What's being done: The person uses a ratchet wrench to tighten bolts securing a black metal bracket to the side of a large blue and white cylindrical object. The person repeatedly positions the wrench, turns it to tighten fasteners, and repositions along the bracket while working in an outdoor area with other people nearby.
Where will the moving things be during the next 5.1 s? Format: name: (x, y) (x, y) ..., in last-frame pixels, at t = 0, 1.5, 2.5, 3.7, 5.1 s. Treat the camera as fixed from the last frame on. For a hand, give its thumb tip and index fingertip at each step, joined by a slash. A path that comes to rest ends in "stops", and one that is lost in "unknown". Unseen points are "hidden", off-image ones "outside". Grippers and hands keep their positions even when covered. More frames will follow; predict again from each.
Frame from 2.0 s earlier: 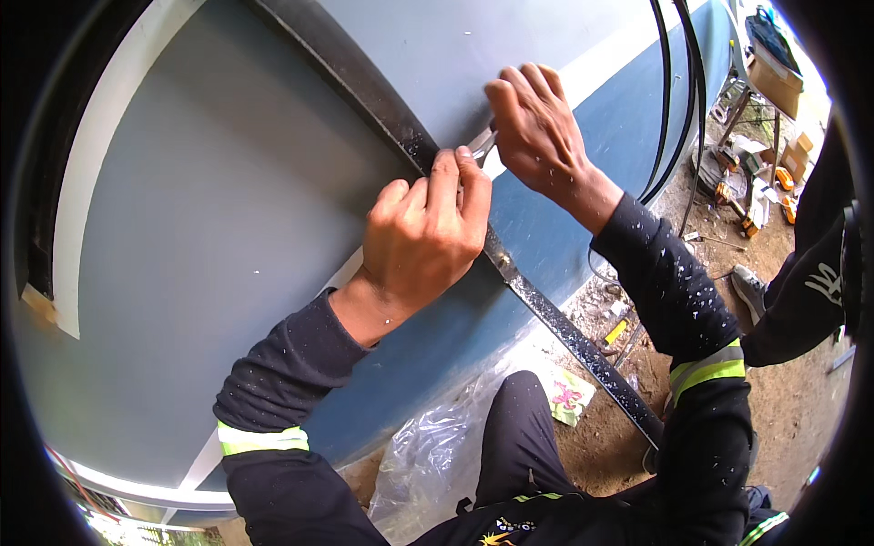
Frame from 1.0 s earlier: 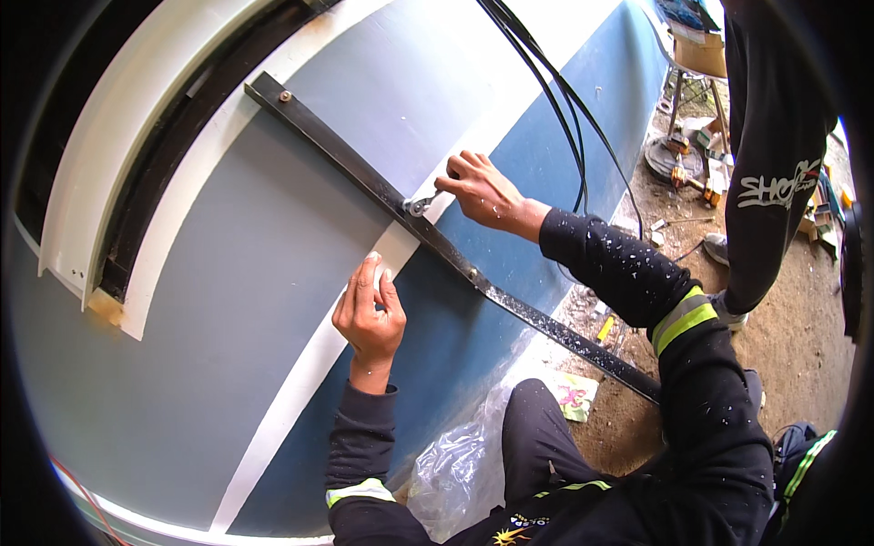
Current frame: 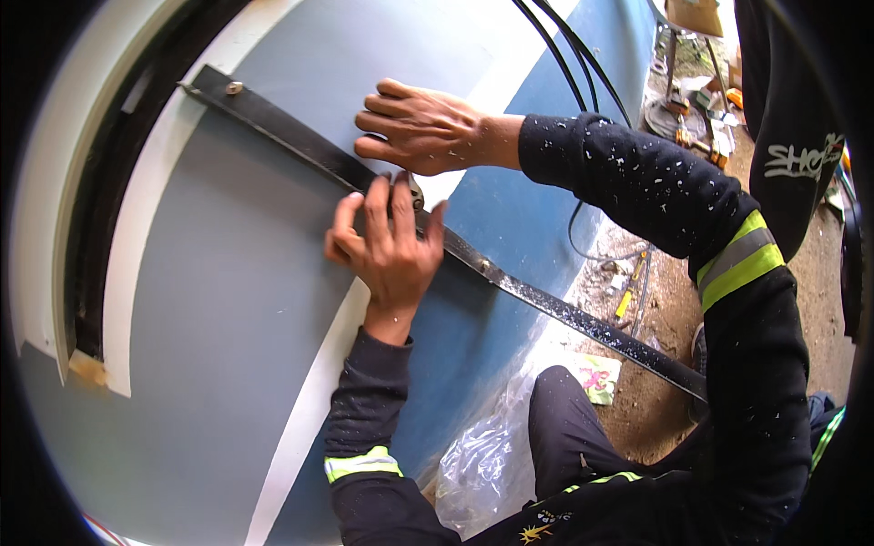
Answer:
chrome ratchet wrench with socket: (412, 186) (434, 180) (439, 195) (608, 267) (676, 352)
left hand: (427, 202)/(398, 184) (419, 205)/(419, 181) (425, 208)/(422, 194) (360, 225)/(357, 199) (549, 319)/(557, 327)
right hand: (382, 150)/(381, 144) (444, 160)/(442, 148) (452, 193)/(449, 181) (616, 262)/(621, 267) (676, 403)/(670, 407)

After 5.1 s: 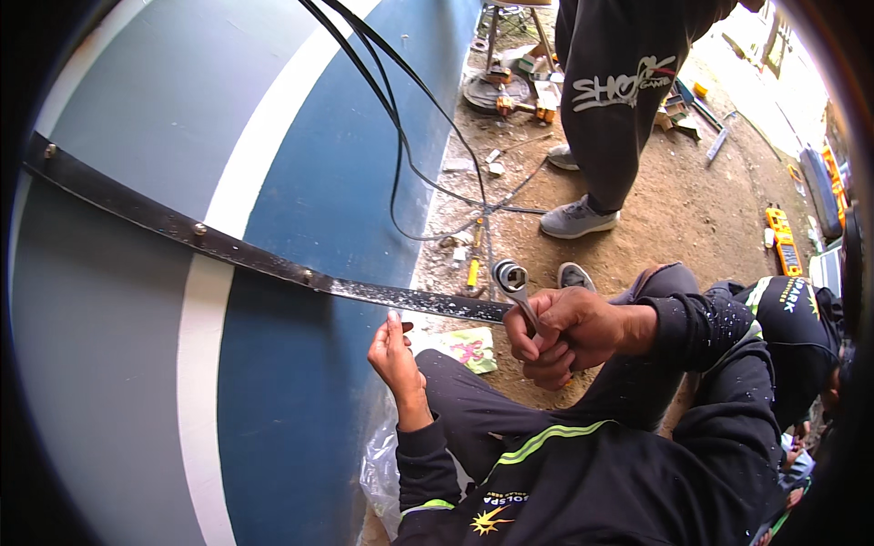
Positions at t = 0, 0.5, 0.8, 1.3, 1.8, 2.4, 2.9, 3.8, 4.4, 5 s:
chrome ratchet wrench with socket: (522, 298) (530, 307) (546, 321) (549, 341) (530, 329) (501, 336) (475, 320) (485, 258) (508, 271) (409, 238)
left hand: (391, 309)/(403, 314) (409, 304)/(414, 320) (408, 303)/(414, 322) (405, 308)/(412, 325) (404, 319)/(414, 323) (251, 253)/(244, 273) (241, 243)/(235, 268) (344, 293)/(339, 302) (377, 303)/(386, 309) (153, 271)/(120, 264)
right hand: (543, 347)/(538, 353) (549, 364)/(543, 368) (561, 365)/(554, 373) (565, 389)/(554, 391) (546, 364)/(538, 373) (514, 357)/(520, 367) (491, 339)/(492, 353) (496, 276)/(495, 297) (522, 279)/(519, 304) (426, 244)/(426, 236)

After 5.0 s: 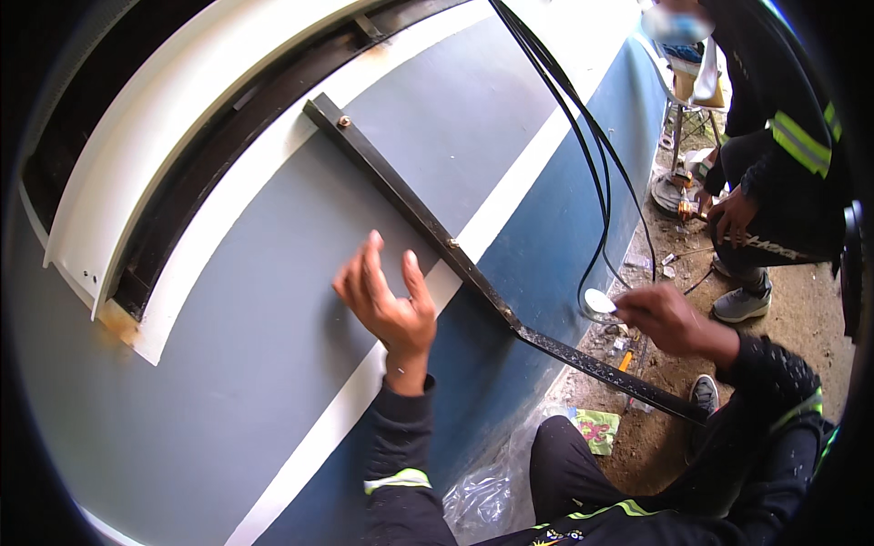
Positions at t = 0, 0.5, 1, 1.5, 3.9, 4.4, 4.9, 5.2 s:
chrome ratchet wrench with socket: (606, 306) (371, 104) (352, 104) (352, 109) hidden hidden hidden (356, 97)
left hand: (407, 254)/(380, 236) (331, 154)/(280, 110) (370, 117)/(348, 98) (368, 114)/(350, 101) unknown
right hand: (618, 313)/(618, 308) (387, 103)/(377, 98) (369, 90)/(356, 93) (373, 90)/(354, 91) (364, 97)/(380, 85) unknown

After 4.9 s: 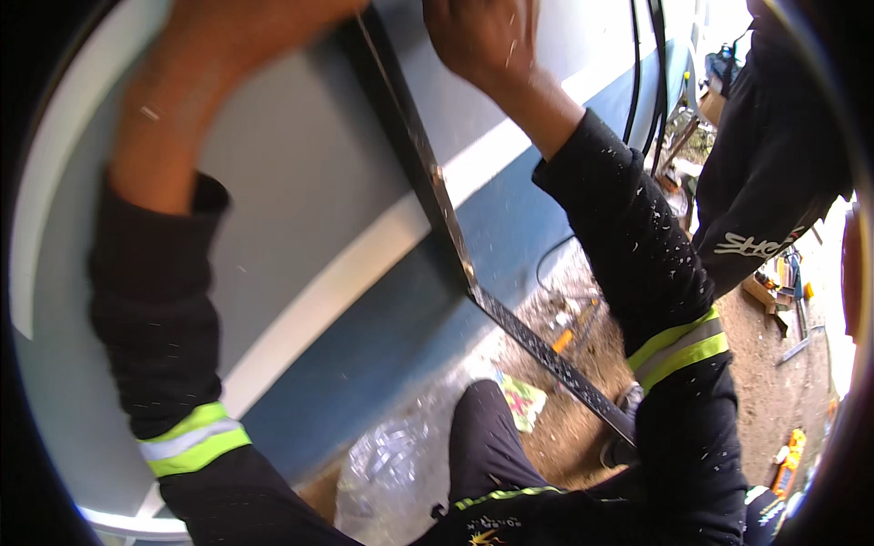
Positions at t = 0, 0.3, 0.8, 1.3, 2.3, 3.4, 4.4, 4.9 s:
right hand: outside outside outside outside outside/(419, 1) outside outside unknown

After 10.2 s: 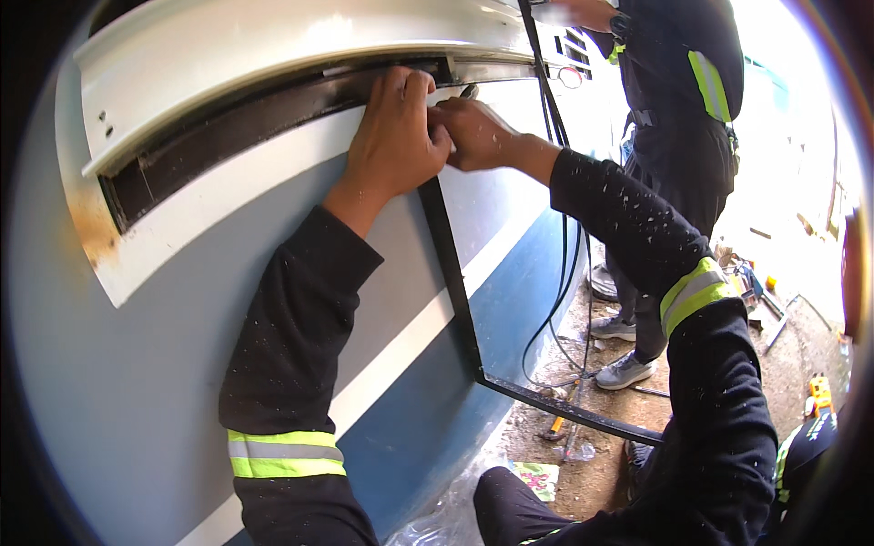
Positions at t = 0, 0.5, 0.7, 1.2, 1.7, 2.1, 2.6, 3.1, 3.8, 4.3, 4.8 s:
chrome ratchet wrench with socket: (467, 93) (541, 205) (567, 255) (610, 361) (620, 400) (643, 370) (653, 369) (642, 370) (631, 357) (517, 371) (472, 362)
left hand: (434, 124)/(430, 89) (406, 110)/(408, 85) (398, 112)/(403, 89) (408, 145)/(391, 133) (395, 161)/(376, 180) (435, 231)/(405, 259) (458, 341)/(450, 352) (470, 356)/(465, 370) (534, 389)/(539, 398) (521, 396)/(523, 408) (519, 400)/(516, 415)
right hand: (434, 143)/(424, 122) (429, 130)/(431, 116) (496, 81)/(512, 79) (607, 375)/(618, 380) (619, 406)/(617, 408) (636, 375)/(640, 379) (641, 374)/(650, 378) (638, 380)/(640, 378) (619, 356)/(628, 365) (518, 378)/(513, 369) (480, 367)/(472, 359)

